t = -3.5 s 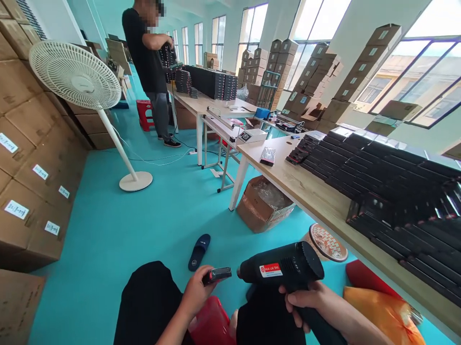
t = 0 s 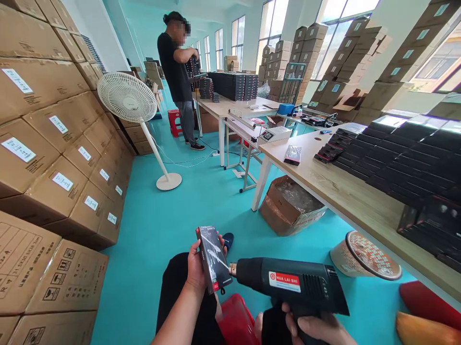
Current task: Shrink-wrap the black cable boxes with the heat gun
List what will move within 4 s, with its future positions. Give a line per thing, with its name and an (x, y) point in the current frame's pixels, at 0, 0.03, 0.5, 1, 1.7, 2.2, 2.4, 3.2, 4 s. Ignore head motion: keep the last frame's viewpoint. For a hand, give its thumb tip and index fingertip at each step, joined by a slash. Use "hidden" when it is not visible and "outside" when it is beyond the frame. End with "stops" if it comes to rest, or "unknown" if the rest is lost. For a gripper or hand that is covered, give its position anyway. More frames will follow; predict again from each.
black heat gun with red label: hidden hidden (267, 259) (294, 279) (281, 269) (287, 248) (270, 255) (276, 234) (277, 238)
black cable box: (214, 259) (214, 259) (222, 270) (213, 244) (226, 263) (227, 264) (224, 262) (220, 252) (218, 242)
left hand: (202, 237)/(216, 233) (202, 238)/(217, 233) (214, 242)/(222, 245) (201, 232)/(213, 225) (219, 241)/(227, 245) (222, 244)/(229, 250) (219, 241)/(227, 245) (216, 232)/(222, 234) (211, 228)/(221, 226)

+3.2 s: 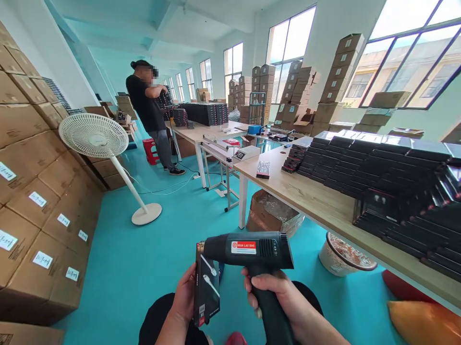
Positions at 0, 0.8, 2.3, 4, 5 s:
black heat gun with red label: (254, 253) (256, 257) (251, 270) (258, 272) (273, 281)
black cable box: (207, 286) (204, 275) (180, 269) (196, 276) (188, 294)
left hand: (201, 263)/(208, 264) (195, 260)/(205, 256) (168, 263)/(174, 259) (190, 270)/(193, 261) (181, 271)/(200, 259)
right hand: (256, 276)/(247, 272) (257, 294)/(251, 288) (244, 305)/(240, 301) (257, 294)/(251, 291) (275, 295)/(266, 300)

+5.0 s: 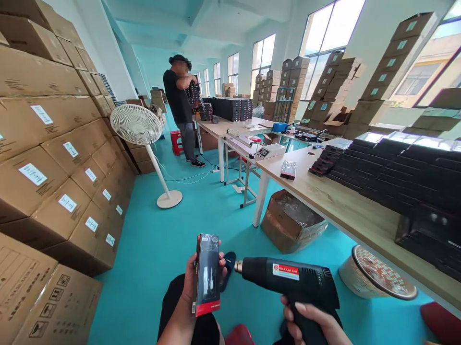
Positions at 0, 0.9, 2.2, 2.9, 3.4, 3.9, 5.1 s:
black heat gun with red label: (294, 281) (244, 276) (262, 251) (256, 281) (275, 265) (251, 272) (276, 281)
black cable box: (207, 274) (213, 265) (215, 262) (200, 251) (196, 252) (191, 254) (201, 254)
left hand: (203, 252)/(219, 245) (209, 252)/(220, 253) (208, 245)/(220, 243) (198, 244)/(205, 236) (186, 245)/(197, 238) (183, 252)/(194, 242) (197, 245)/(202, 244)
right hand: (296, 294)/(284, 297) (259, 313)/(256, 305) (266, 290)/(262, 281) (262, 317)/(254, 306) (265, 295)/(262, 291) (254, 304)/(253, 308) (280, 307)/(272, 303)

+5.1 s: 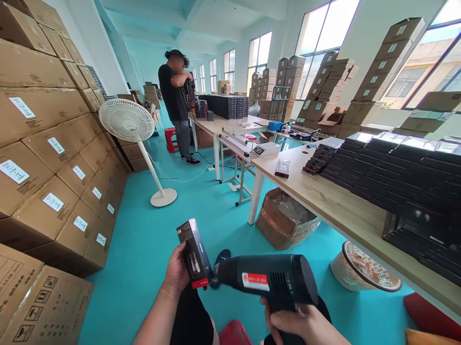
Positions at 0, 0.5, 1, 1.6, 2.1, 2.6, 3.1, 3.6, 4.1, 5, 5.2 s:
black heat gun with red label: (269, 279) (268, 223) (270, 288) (273, 286) (269, 262) (247, 263) (282, 244) (251, 247) (278, 239) (247, 253) (261, 246)
black cable box: (194, 253) (203, 269) (198, 259) (198, 256) (212, 258) (212, 258) (208, 242) (203, 250) (207, 250) (202, 252) (210, 252)
left hand: (190, 244)/(195, 243) (201, 250)/(203, 251) (194, 245)/(198, 243) (193, 242)/(198, 241) (204, 245)/(205, 241) (203, 242)/(203, 240) (208, 248)/(207, 240) (204, 255)/(211, 246) (200, 257)/(207, 248) (203, 258)/(211, 248) (204, 256)/(211, 247)
right hand: (271, 304)/(264, 300) (264, 245)/(258, 244) (280, 327)/(272, 322) (279, 311)/(273, 309) (265, 284)/(259, 281) (239, 295)/(237, 297) (274, 262)/(270, 261) (255, 281)/(252, 274) (275, 259)/(271, 259) (255, 283)/(251, 275) (258, 280)/(253, 273)

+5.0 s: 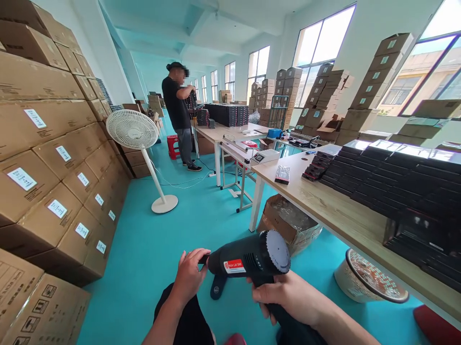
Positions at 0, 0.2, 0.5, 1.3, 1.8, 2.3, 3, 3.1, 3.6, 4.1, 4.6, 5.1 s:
black heat gun with red label: (249, 259) (263, 252) (265, 251) (275, 255) (257, 249) (264, 249) (258, 310) (265, 304) (265, 254) (239, 243) (236, 295) (268, 272)
black cable box: (204, 259) (212, 258) (213, 259) (210, 256) (206, 252) (207, 253) (197, 279) (195, 283) (199, 285) (197, 285) (199, 271) (187, 261)
left hand: (205, 265)/(213, 254) (206, 263)/(213, 254) (207, 263)/(214, 253) (205, 259)/(208, 251) (206, 257)/(208, 248) (208, 257)/(210, 249) (195, 260)/(202, 254) (192, 256)/(204, 257) (198, 259)/(208, 257) (197, 261)/(209, 259) (193, 255)/(205, 249) (174, 252)/(183, 246)
right hand: (257, 289)/(253, 281) (260, 286)/(256, 280) (261, 284)/(257, 279) (266, 285)/(262, 281) (255, 285)/(253, 277) (266, 276)/(261, 270) outside outside/(271, 343) (259, 271)/(254, 272) (240, 268)/(238, 264) (249, 335)/(248, 323) (265, 313)/(262, 307)

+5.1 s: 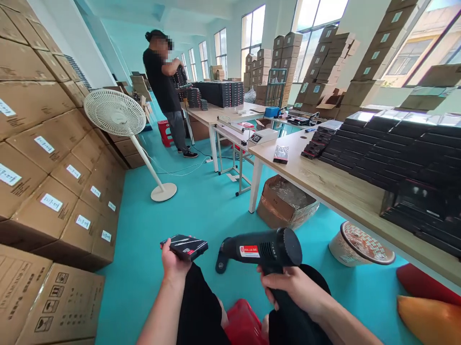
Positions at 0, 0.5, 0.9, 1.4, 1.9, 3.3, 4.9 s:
black heat gun with red label: (264, 250) (240, 258) (257, 241) (263, 251) (266, 220) (272, 255) (272, 273)
black cable box: (185, 246) (185, 246) (195, 244) (198, 244) (208, 238) (193, 248) (185, 261)
left hand: (171, 240)/(180, 233) (175, 241)/(185, 234) (177, 241)/(188, 233) (191, 236)/(197, 231) (207, 242)/(207, 236) (185, 244)/(188, 236) (180, 240)/(202, 236)
right hand: (263, 287)/(259, 282) (244, 290)/(243, 289) (253, 268)/(249, 265) (268, 280)/(262, 277) (257, 243)/(256, 242) (278, 279)/(269, 280) (275, 280)/(269, 283)

